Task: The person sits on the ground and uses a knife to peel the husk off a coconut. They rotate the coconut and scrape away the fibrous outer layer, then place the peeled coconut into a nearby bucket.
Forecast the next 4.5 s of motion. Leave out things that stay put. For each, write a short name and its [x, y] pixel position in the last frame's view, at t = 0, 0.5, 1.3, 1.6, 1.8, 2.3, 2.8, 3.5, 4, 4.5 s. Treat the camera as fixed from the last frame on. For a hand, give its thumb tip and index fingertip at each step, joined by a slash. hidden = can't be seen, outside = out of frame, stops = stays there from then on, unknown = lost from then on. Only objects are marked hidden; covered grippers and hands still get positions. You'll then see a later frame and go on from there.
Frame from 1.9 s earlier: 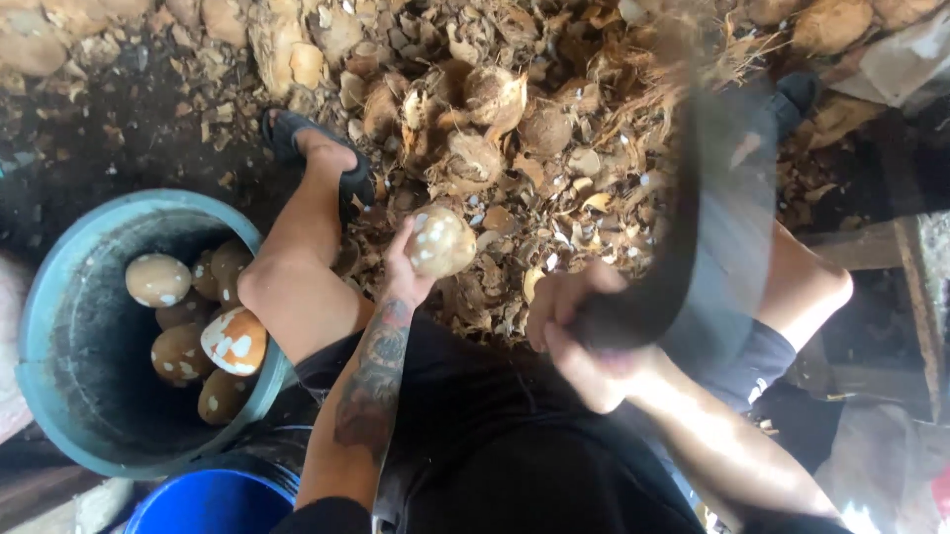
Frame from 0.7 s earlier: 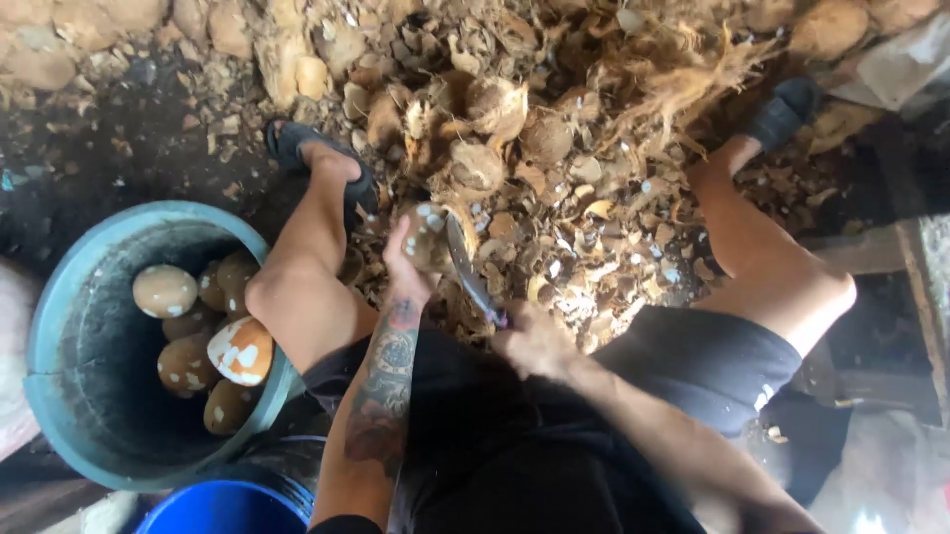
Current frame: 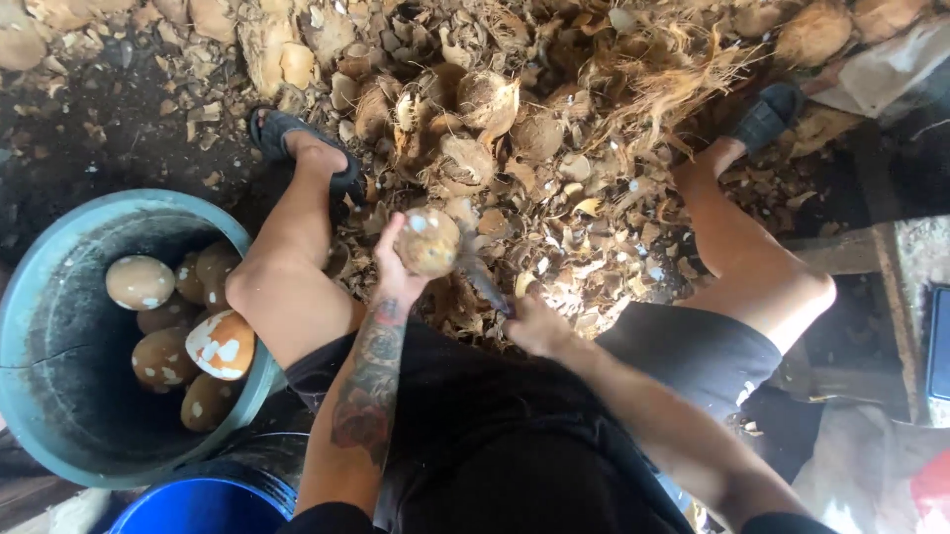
brown coconut with white patches: [427, 242] [436, 245] [428, 231] [433, 245] [436, 236] [439, 254] [447, 255] [418, 228] [428, 246] [430, 239]
large curved knife: [479, 274] [638, 354] [526, 310] [642, 228] [503, 284] [679, 353] [610, 284] [535, 220] [525, 276] [472, 279]
left hand: [399, 216]/[417, 219] [410, 219]/[420, 224] [390, 220]/[410, 206] [404, 221]/[417, 214] [410, 220]/[422, 212] [425, 234]/[427, 228] [426, 227]/[435, 223] [375, 217]/[397, 195] [382, 219]/[413, 209] [403, 208]/[421, 221]
right hand: [499, 331]/[500, 329] [519, 328]/[522, 336] [522, 319]/[523, 336] [551, 319]/[552, 322] [503, 332]/[509, 347] [528, 331]/[529, 329] [524, 323]/[519, 323] [491, 327]/[496, 317] [527, 318]/[530, 332] [505, 332]/[513, 335]

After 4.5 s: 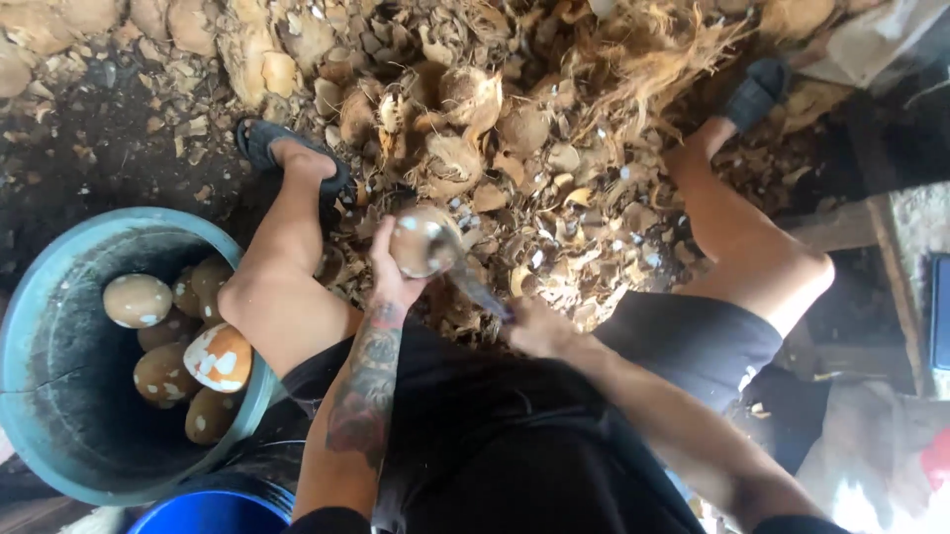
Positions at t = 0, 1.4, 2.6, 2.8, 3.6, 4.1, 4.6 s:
brown coconut with white patches: [423, 240] [414, 244] [415, 238] [414, 238] [460, 286] [436, 271] [445, 265]
large curved knife: [466, 277] [584, 293] [470, 290] [494, 261] [484, 253] [501, 246] [465, 273]
left hand: [394, 211]/[413, 223] [380, 217]/[398, 222] [377, 219]/[400, 219] [354, 222]/[391, 205] [446, 250]/[454, 250] [396, 239]/[427, 226] [407, 246]/[437, 240]
right hand: [502, 328]/[511, 331] [513, 329]/[513, 315] [483, 328]/[494, 322] [495, 311]/[504, 318] [491, 313]/[495, 306] [506, 298]/[508, 293] [510, 301]/[508, 303]

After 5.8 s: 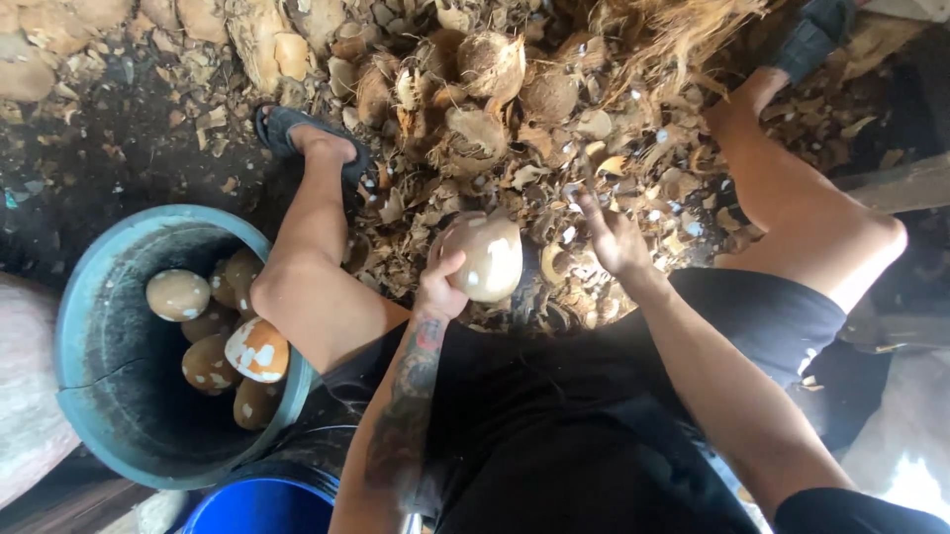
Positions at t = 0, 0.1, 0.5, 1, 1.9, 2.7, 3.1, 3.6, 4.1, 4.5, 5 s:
brown coconut with white patches: [482, 257] [480, 252] [478, 249] [485, 255] [479, 252] [485, 267] [492, 268] [485, 255] [491, 254] [482, 248] [493, 281]
large curved knife: [594, 220] [562, 242] [503, 237] [501, 254] [574, 221] [574, 231] [511, 250] [506, 254] [516, 246] [536, 230] [579, 227]
left hand: [464, 257]/[478, 222] [466, 248]/[477, 216] [470, 241]/[476, 208] [478, 254]/[474, 220] [477, 259]/[484, 218] [467, 280]/[489, 217] [505, 266]/[491, 225] [502, 268]/[485, 226] [509, 272]/[496, 229] [455, 270]/[481, 209] [493, 304]/[509, 240]
right hand: [567, 194]/[571, 238] [553, 230]/[560, 253] [515, 259]/[542, 261] [526, 285]/[547, 290] [560, 214]/[570, 250] [551, 221]/[561, 253] [516, 268]/[553, 277] [513, 270]/[539, 292] [513, 252]/[556, 265] [535, 233]/[540, 260] [552, 238]/[574, 258]

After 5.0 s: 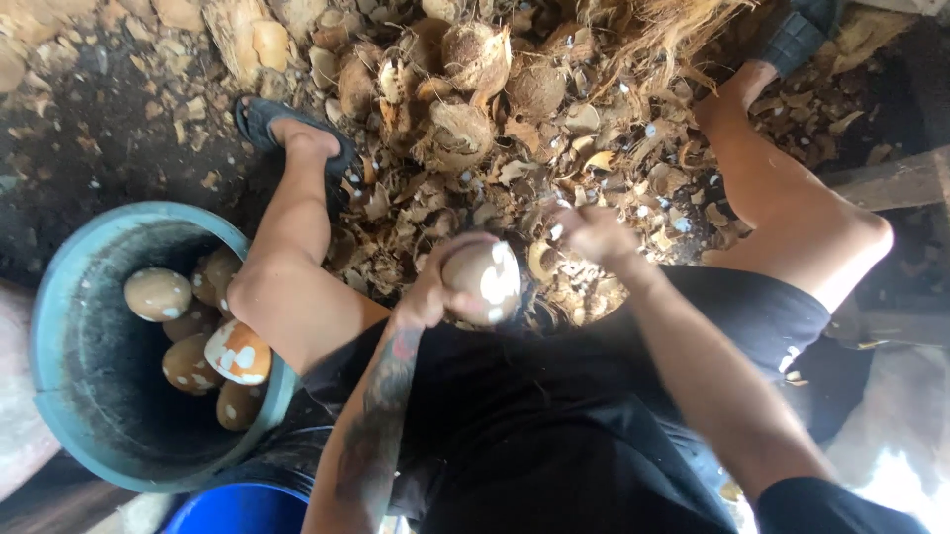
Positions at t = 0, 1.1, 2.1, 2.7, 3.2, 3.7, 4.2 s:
brown coconut with white patches: [479, 280] [476, 260] [475, 257] [476, 249] [473, 248] [460, 268] [474, 261]
large curved knife: [567, 224] [492, 252] [481, 270] [553, 225] [487, 253] [593, 216] [496, 262]
left hand: [479, 304]/[496, 238] [499, 285]/[480, 231] [505, 298]/[468, 226] [500, 280]/[467, 214] [475, 249]/[457, 213] [438, 286]/[443, 215] [479, 262]/[454, 220]
right hand: [539, 236]/[562, 256] [513, 287]/[535, 285] [486, 296]/[528, 292] [533, 206]/[531, 231] [499, 278]/[512, 269] [570, 202]/[578, 222] [505, 291]/[527, 269]

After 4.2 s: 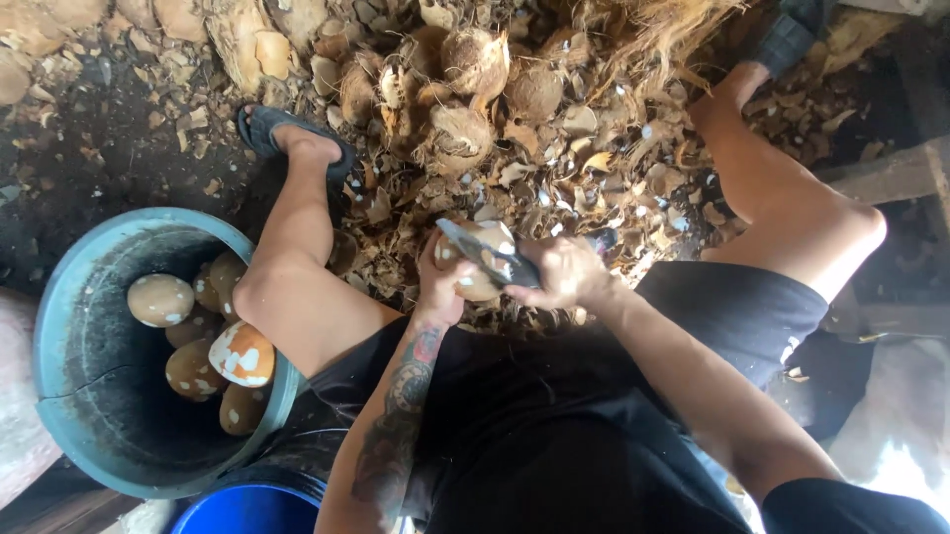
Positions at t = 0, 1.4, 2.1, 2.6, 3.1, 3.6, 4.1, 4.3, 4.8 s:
large curved knife: [497, 260] [485, 269] [566, 208] [542, 218] [490, 253] [527, 224] [480, 274] [489, 247] [486, 262]
left hand: [480, 259]/[455, 219] [494, 276]/[470, 238] [485, 276]/[450, 223] [499, 279]/[456, 225] [504, 273]/[450, 234] [422, 218]/[444, 213] [447, 228]/[461, 230] [456, 230]/[451, 227] [443, 233]/[449, 221]
right hand: [507, 287]/[528, 266] [494, 294]/[532, 289] [568, 210]/[577, 235] [528, 229]/[546, 254] [510, 267]/[525, 264] [510, 227]/[522, 231] [492, 316]/[511, 280] [491, 295]/[507, 272] [503, 284]/[529, 282]

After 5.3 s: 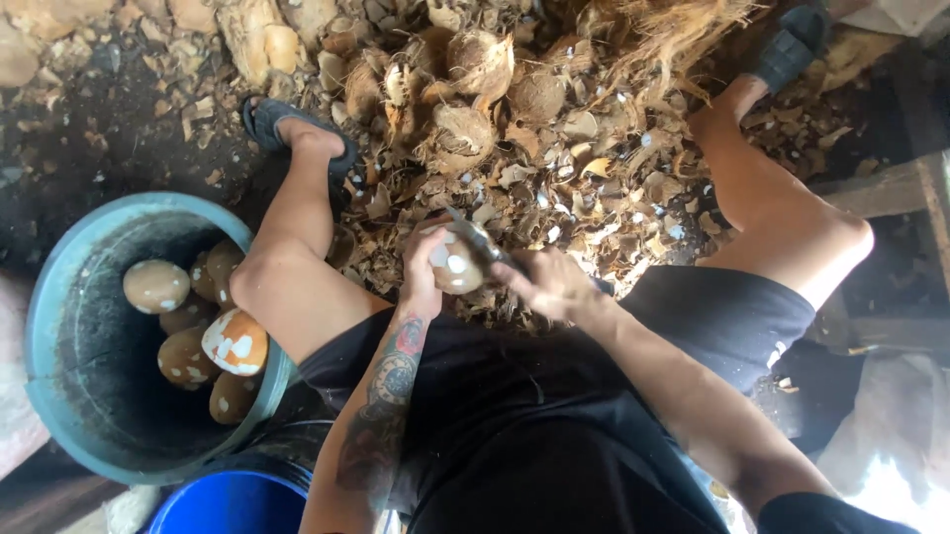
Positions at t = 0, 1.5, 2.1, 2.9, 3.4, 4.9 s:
brown coconut with white patches: [460, 258] [447, 239] [445, 236] [443, 243] [459, 244] [461, 256]
large curved knife: [487, 248] [479, 233] [489, 222] [496, 222] [468, 272] [496, 222]
left hand: [441, 228]/[446, 218] [412, 215]/[436, 213] [400, 209]/[440, 206] [376, 217]/[428, 197] [443, 222]/[448, 211] [429, 249]/[456, 209]
right hand: [495, 275]/[516, 290] [478, 268]/[507, 285] [494, 265]/[506, 272] [494, 259]/[507, 269] [476, 297]/[508, 292] [504, 254]/[519, 260]

